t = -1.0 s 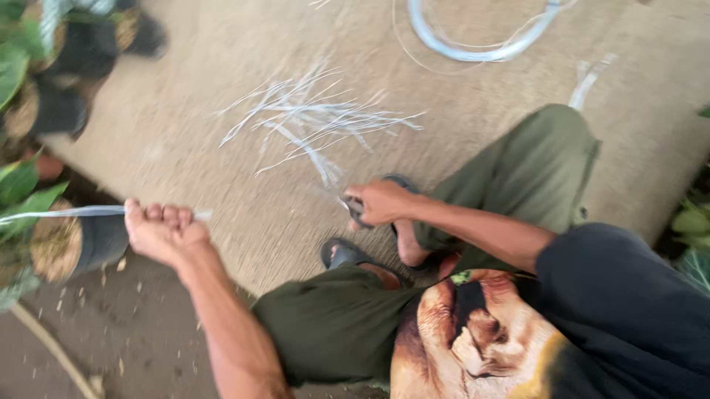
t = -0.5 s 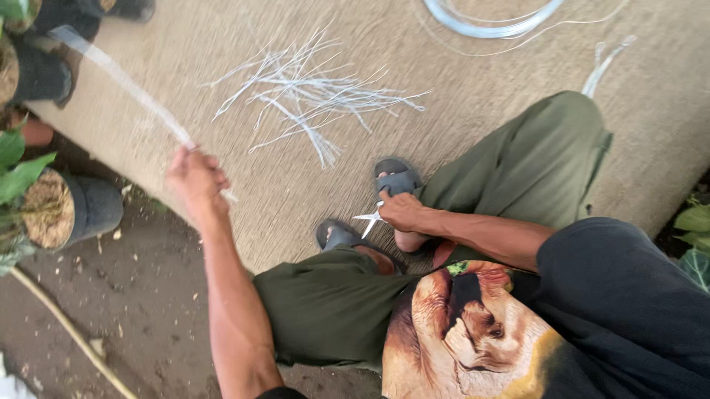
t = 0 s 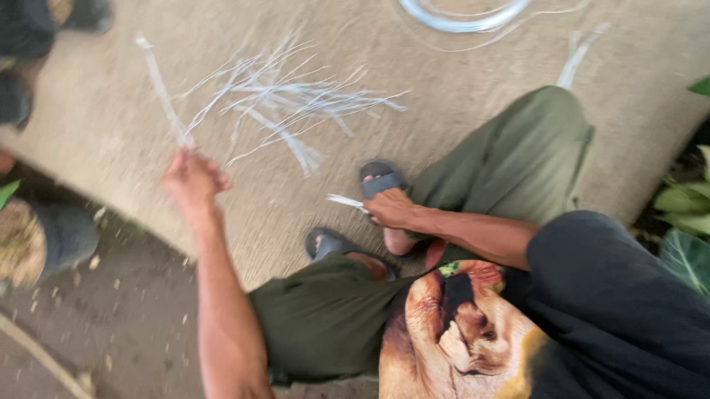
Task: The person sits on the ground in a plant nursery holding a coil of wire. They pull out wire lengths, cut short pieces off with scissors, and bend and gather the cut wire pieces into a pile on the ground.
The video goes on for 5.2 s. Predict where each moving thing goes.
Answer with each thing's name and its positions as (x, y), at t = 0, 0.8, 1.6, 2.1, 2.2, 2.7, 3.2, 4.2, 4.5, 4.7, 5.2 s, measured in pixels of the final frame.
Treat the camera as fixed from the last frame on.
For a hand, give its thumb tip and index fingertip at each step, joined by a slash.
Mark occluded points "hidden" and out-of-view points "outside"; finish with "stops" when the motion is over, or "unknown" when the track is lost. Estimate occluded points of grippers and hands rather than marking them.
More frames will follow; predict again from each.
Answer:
long twisted wire bundle: (170, 113) (131, 136) (136, 71) (244, 32) (265, 31) (289, 52) (239, 152) (257, 182) (245, 185) (246, 184) (246, 191)
black-handled scissors: (355, 204) (367, 201) (372, 196) (290, 156) (274, 143) (296, 167) (274, 189) (287, 188) stops
coil of silver-blue wire: (464, 6) (464, 6) (464, 6) (464, 6) (464, 6) (464, 6) (464, 6) (464, 6) (464, 6) outside outside
left hand: (191, 159)/(198, 150) (178, 163)/(184, 164) (188, 148)/(201, 176) (272, 117)/(273, 110) (284, 116)/(282, 113) (284, 135)/(281, 146) (270, 175)/(270, 191) (280, 198)/(275, 207) (274, 205)/(269, 212) (276, 207)/(270, 212) (279, 214)/(271, 218)
right hand: (372, 217)/(367, 209) (372, 207)/(368, 196) (382, 203)/(369, 192) (289, 168)/(307, 162) (291, 165)/(297, 156) (308, 181)/(295, 168) (456, 16)/(461, 27) (439, 46)/(440, 35) (436, 41)/(438, 27) (419, 34)/(421, 26) (415, 48)/(420, 30)

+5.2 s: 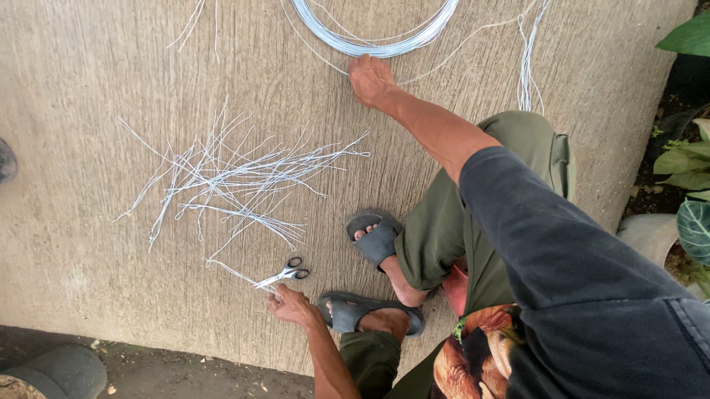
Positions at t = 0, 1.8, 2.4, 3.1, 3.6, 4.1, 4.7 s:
long twisted wire bundle: (237, 275) (236, 215) (175, 294) outside outside outside hidden
coil of silver-blue wire: (374, 11) outside outside outside outside outside outside
left hand: (279, 285)/(273, 289) (268, 197)/(268, 183) (103, 237)/(103, 202) outside outside/(60, 378) (161, 322)/(136, 271) (241, 239)/(219, 204)
right hand: (359, 82)/(357, 61) outside (248, 210)/(256, 198) (314, 245)/(292, 234) (278, 305)/(226, 287) outside/(22, 395) outside

